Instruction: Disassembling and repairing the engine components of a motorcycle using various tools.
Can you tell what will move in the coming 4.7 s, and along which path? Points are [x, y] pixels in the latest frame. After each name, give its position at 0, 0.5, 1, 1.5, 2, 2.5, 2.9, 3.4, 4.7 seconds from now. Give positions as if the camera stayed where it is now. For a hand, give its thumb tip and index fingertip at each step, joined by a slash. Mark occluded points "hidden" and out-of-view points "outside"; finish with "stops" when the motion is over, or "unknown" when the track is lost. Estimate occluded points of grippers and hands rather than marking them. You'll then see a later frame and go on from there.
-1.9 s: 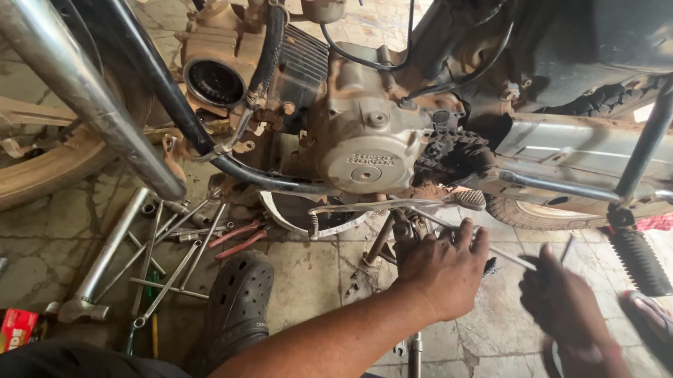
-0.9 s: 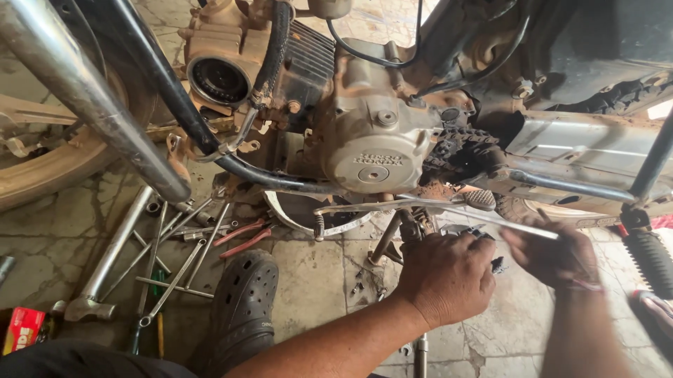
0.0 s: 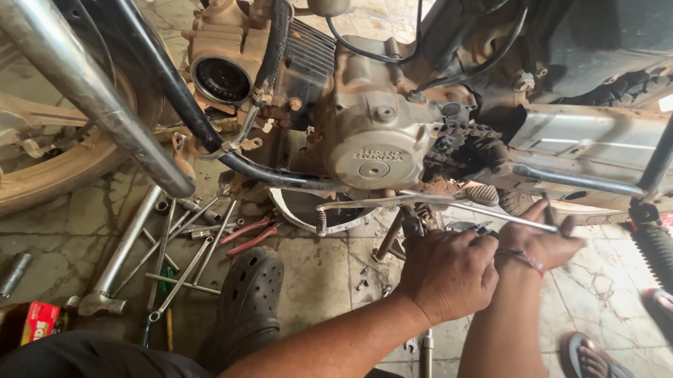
T-handle socket wrench: [503, 216] [512, 210] [508, 211] [482, 220] [502, 218] [501, 208] [493, 222] [488, 216] [503, 219]
left hand: [487, 263]/[483, 257] [490, 261]/[486, 255] [492, 262]/[486, 258] [495, 267]/[489, 262] [492, 261]/[488, 259] [489, 263]/[482, 263] [489, 265]/[485, 260] [496, 264]/[493, 260] [395, 213]/[388, 204]
right hand: [591, 243]/[574, 213] [600, 198]/[601, 223] [564, 180]/[547, 194] [536, 231]/[539, 218] [564, 212]/[547, 213] [611, 216]/[573, 194] [566, 228]/[561, 248] [533, 198]/[523, 220] [554, 225]/[543, 222]

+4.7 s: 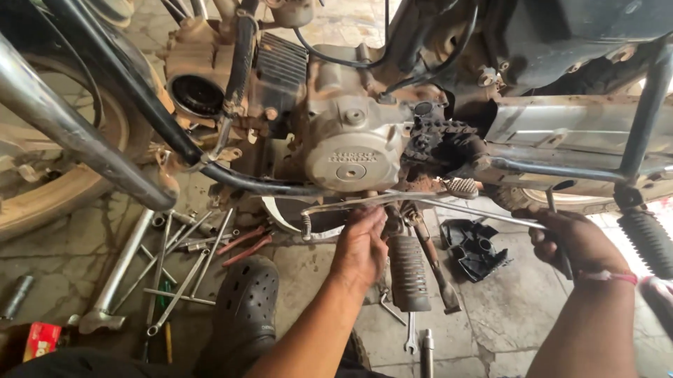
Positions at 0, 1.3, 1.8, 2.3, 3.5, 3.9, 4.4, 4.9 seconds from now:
T-handle socket wrench: [484, 213] [631, 295] outside stops
left hand: [378, 214]/[372, 206] [385, 203]/[381, 186] [384, 195]/[385, 182] [384, 200]/[381, 188] [386, 202]/[389, 188] [385, 199]/[390, 189] [388, 204]/[391, 201] [384, 217]/[382, 205]
right hand: [540, 216]/[530, 215] [660, 311]/[634, 288] [623, 335]/[594, 327] [518, 284]/[499, 279] [396, 237]/[409, 219] [399, 236]/[411, 221] stops

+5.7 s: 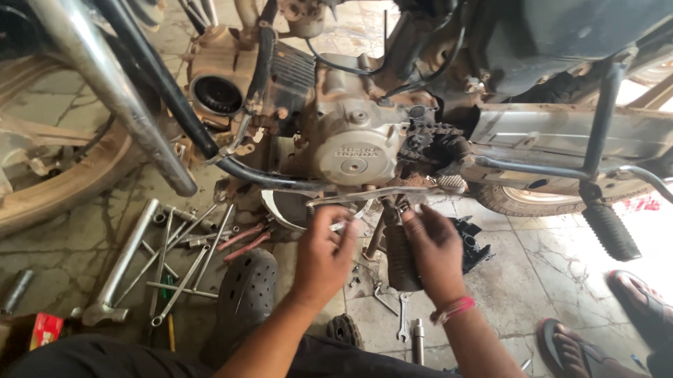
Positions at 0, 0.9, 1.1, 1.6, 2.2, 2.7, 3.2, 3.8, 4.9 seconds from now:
metal gear shift lever: [381, 192] [377, 198] [374, 201] [373, 206] [415, 322] [404, 322] [386, 325] [369, 319] [365, 321]
small pinch bolt: [336, 226] [314, 190] [311, 190] [312, 198] [361, 271] [378, 292] [373, 304] [352, 297] [350, 303]
left hand: [356, 221]/[344, 213] [322, 194]/[312, 193] [320, 194]/[310, 193] [323, 214]/[313, 212] [357, 270]/[356, 255] [379, 290]/[385, 276] [374, 315]/[376, 306] [359, 308]/[355, 298] [355, 305]/[354, 303]
right hand: [409, 217]/[418, 206] [488, 172]/[452, 177] [487, 174]/[450, 180] [488, 175]/[455, 184] [560, 284]/[492, 301] [521, 293]/[460, 306] [488, 284]/[439, 299] [444, 276]/[408, 289] [456, 276]/[415, 290]

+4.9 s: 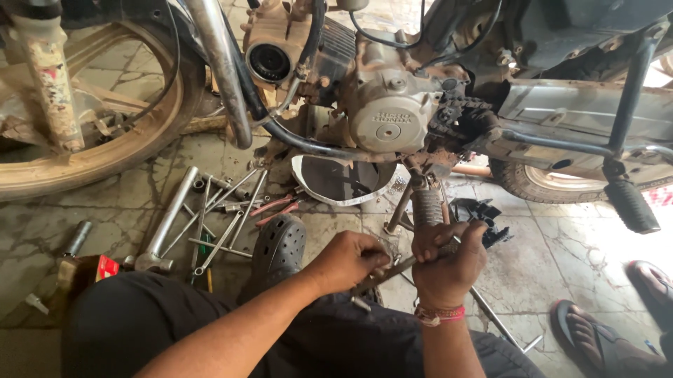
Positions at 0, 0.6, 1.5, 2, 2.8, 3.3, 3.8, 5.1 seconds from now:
metal gear shift lever: [397, 269] [399, 274] [358, 284] [563, 285] [473, 213] stops
left hand: [385, 260]/[384, 259] [380, 264]/[379, 261] [311, 291]/[307, 289] [349, 284]/[347, 271] [379, 271]/[379, 250] [380, 261]/[380, 259] [373, 257]/[375, 253] [235, 182]/[240, 185]
right hand: [488, 227]/[447, 241] [498, 230]/[456, 246] [418, 298]/[419, 290] [617, 324]/[604, 324] [515, 262]/[517, 271] [407, 264]/[408, 257] [402, 262]/[401, 265] unknown

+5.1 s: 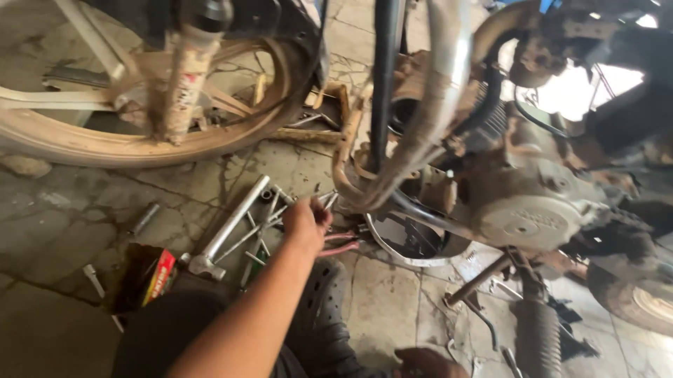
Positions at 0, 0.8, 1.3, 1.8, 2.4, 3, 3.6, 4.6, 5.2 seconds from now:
left hand: [312, 199]/[317, 204] [277, 148]/[285, 159] [291, 179]/[298, 188] [311, 199]/[312, 209] [548, 153]/[531, 170] [552, 140]/[548, 170] [535, 140]/[492, 163] [429, 249]/[423, 225] [260, 230]/[254, 224]

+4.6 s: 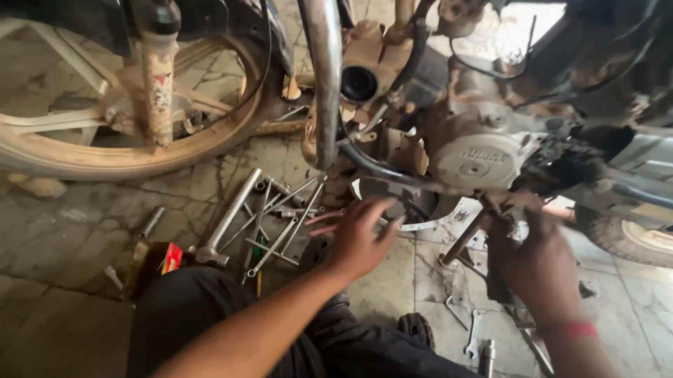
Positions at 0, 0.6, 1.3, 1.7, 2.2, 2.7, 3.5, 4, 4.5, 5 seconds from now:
steel-handled hammer: [231, 215] [231, 215] [241, 207] [240, 214] [233, 207] [287, 227] [607, 147] [577, 59] [588, 78] [588, 87]
left hand: [396, 218]/[390, 198] [259, 230]/[254, 225] [256, 223]/[248, 220] [235, 228]/[232, 224] [236, 220]/[232, 215] [259, 239]/[267, 231] [450, 149]/[440, 139] [467, 115]/[478, 134] [471, 118]/[483, 134] [470, 120]/[485, 139]
right hand: [493, 220]/[523, 209] [488, 258]/[522, 230] [489, 262]/[525, 232] [489, 257]/[507, 227] [489, 261]/[521, 230] [474, 263]/[505, 232] [606, 200]/[604, 148] [587, 96]/[578, 44] [605, 99]/[630, 79] [609, 103]/[646, 97]

